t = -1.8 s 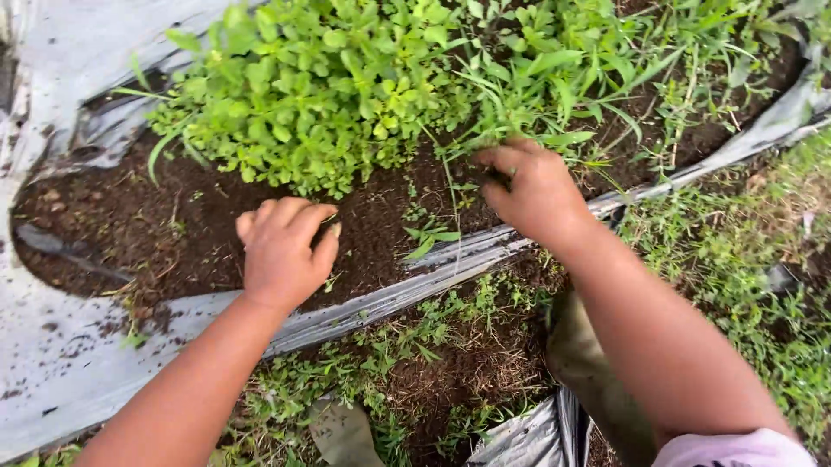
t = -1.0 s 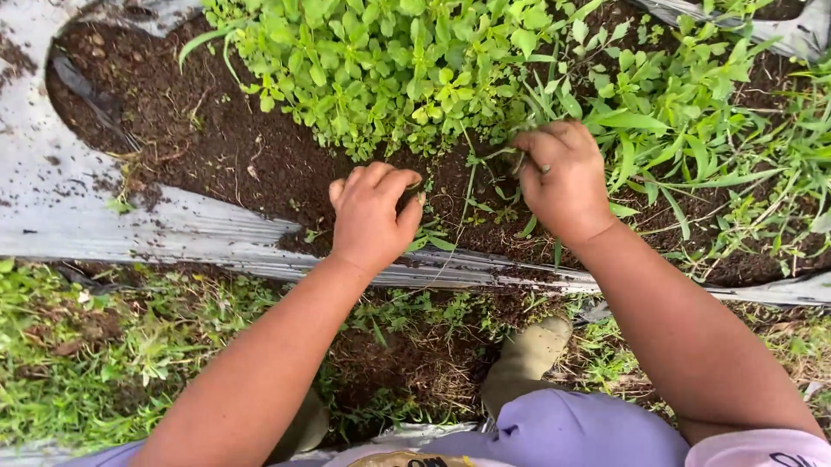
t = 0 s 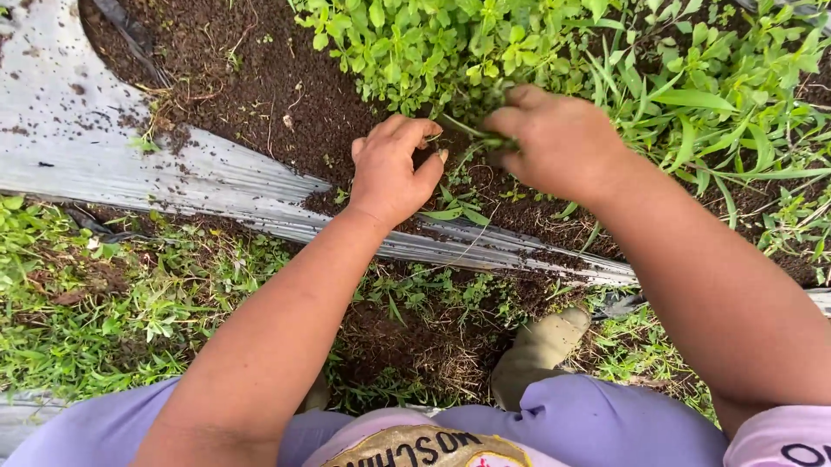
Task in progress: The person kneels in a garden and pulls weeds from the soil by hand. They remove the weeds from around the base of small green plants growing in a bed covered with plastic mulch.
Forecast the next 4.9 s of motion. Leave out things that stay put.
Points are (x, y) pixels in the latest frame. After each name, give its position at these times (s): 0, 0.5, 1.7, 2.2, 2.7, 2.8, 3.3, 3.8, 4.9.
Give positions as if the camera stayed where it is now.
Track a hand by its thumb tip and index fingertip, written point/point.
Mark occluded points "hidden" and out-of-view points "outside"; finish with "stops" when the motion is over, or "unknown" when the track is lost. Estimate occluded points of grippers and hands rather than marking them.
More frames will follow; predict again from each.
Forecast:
bunch of grassy and leafy weeds: (483, 132) (471, 184) (499, 185) (552, 164) (616, 84) (579, 73) (518, 101) (575, 53) (512, 84)
right hand: (493, 157)/(482, 128) (498, 193)/(481, 174) (534, 200)/(504, 185) (563, 188)/(541, 162) (629, 97)/(643, 91) (606, 102)/(604, 84) (566, 124)/(554, 125) (588, 86)/(578, 71) (501, 121)/(508, 63)

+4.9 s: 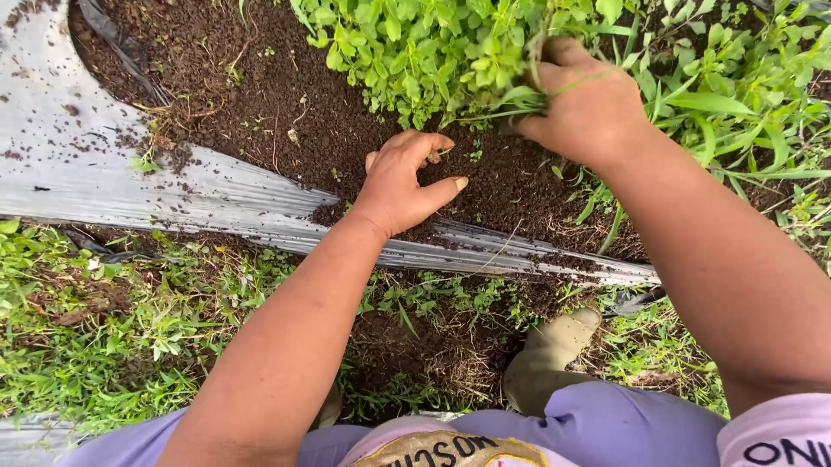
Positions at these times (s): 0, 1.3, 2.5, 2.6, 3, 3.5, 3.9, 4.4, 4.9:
bunch of grassy and leafy weeds: (522, 93) (527, 76) (522, 55) (525, 56) (590, 88) (532, 62) (502, 52) (517, 46) (452, 90)
left hand: (461, 182)/(452, 151) (459, 185)/(455, 149) (460, 183)/(454, 143) (458, 183)/(455, 142) (452, 167)/(450, 128) (440, 106)/(419, 55) (433, 112)/(416, 59) (426, 108)/(414, 75) (409, 92)/(404, 41)
right hand: (513, 132)/(517, 72) (507, 118)/(509, 123) (518, 59)/(532, 82) (523, 65)/(533, 82) (580, 100)/(597, 89) (541, 93)/(555, 87) (512, 75)/(532, 46) (525, 64)/(533, 81) (462, 113)/(483, 77)

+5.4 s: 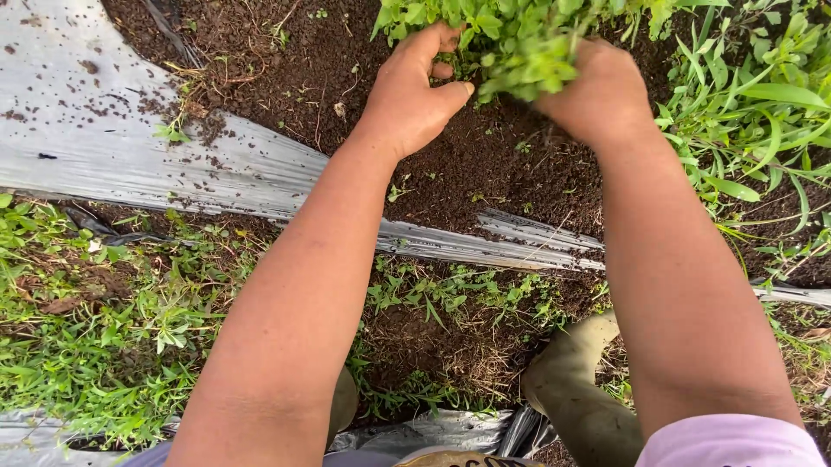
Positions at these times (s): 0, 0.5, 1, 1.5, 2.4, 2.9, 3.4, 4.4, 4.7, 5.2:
bunch of grassy and leafy weeds: (535, 62) (511, 42) (529, 60) (501, 61) (616, 21) (480, 91) (551, 81) (726, 364) hidden hidden
bunch of leafy weeds with roots: hidden hidden hidden hidden hidden hidden hidden hidden (483, 32) (465, 33)
left hand: (467, 88)/(461, 32) (467, 90)/(453, 28) (461, 92)/(461, 27) (450, 99)/(457, 38) (447, 102)/(463, 38) (448, 104)/(463, 35) (451, 105)/(468, 40) (423, 116)/(439, 58) (423, 102)/(424, 32) (398, 99)/(407, 24)
right hand: (535, 105)/(541, 72) (522, 67)/(526, 63) (527, 86)/(535, 70) (527, 99)/(545, 86) (594, 79)/(593, 82) (521, 118)/(509, 98) (553, 90)/(551, 87) (775, 316)/(744, 284) (577, 167)/(571, 141) (449, 68)/(461, 74)

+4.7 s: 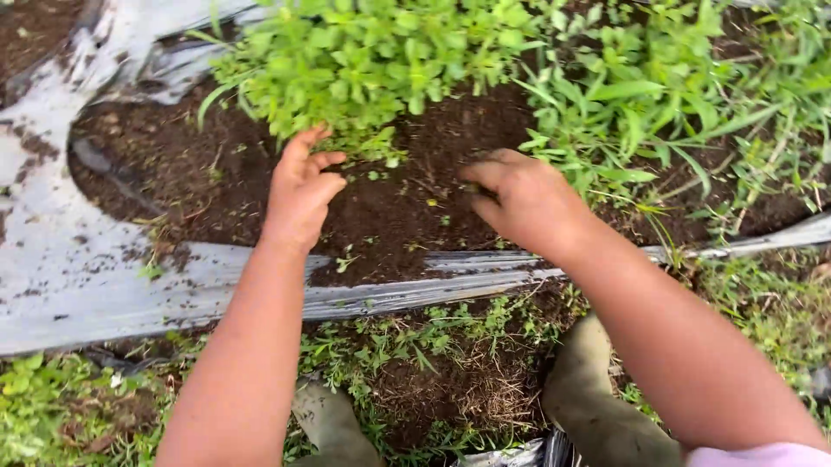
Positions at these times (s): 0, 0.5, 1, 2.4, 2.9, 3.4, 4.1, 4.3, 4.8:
bunch of leafy weeds with roots: (370, 117) (366, 117) (373, 113) (366, 105) (394, 110) (414, 101) (432, 108) stops
bunch of broad-leaved weeds: hidden hidden hidden (261, 122) (261, 122) (261, 122) (321, 117) (306, 104) (328, 99)
left hand: (341, 183)/(324, 132) (318, 188)/(306, 132) (320, 184)/(302, 144) (310, 183)/(293, 139) (309, 182)/(296, 146) (321, 162)/(302, 156) (313, 147)/(317, 132) (312, 129)/(305, 146) (359, 155)/(327, 121)
right hand: (474, 198)/(464, 179) (364, 147)/(376, 148) (374, 158)/(382, 139) (343, 149)/(382, 99) (382, 129)/(381, 112) (428, 129)/(428, 114) (415, 141)/(415, 121) stops

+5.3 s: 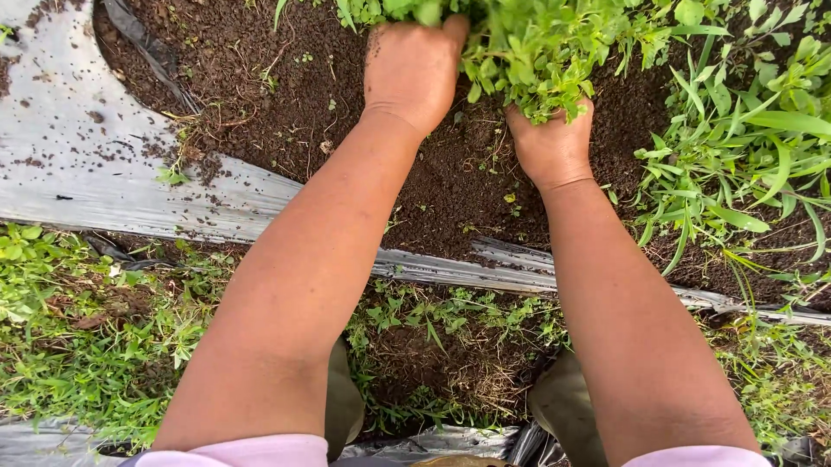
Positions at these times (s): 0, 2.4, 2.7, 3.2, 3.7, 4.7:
bunch of leafy weeds with roots: (551, 71) (546, 71) (549, 74) (549, 78) (551, 78) (547, 100)
bunch of broad-leaved weeds: (435, 13) (449, 35) (485, 38) (504, 40) (510, 57) (497, 71)
left hand: (433, 51)/(451, 42) (417, 51)/(411, 26) (452, 47)/(451, 17) (475, 40)/(482, 21) (471, 56)/(474, 40) (451, 72)/(438, 86)
right hand: (506, 104)/(518, 91) (547, 97)/(528, 80) (507, 120)/(511, 104) (507, 105)/(537, 88) (513, 107)/(521, 95) (501, 109)/(504, 91)

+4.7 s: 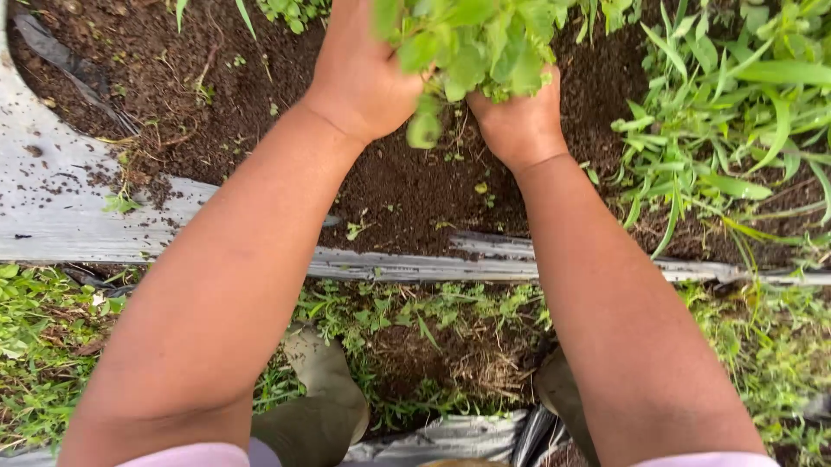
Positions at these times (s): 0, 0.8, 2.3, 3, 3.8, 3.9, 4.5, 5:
bunch of leafy weeds with roots: (522, 67) (377, 41) outside outside outside outside outside outside
bunch of broad-leaved weeds: (448, 45) (271, 31) outside outside outside outside outside outside
left hand: (410, 47)/(398, 64) (296, 19)/(306, 56) outside outside outside outside outside outside
right hand: (472, 83)/(474, 61) (431, 68)/(425, 57) outside outside outside outside outside outside

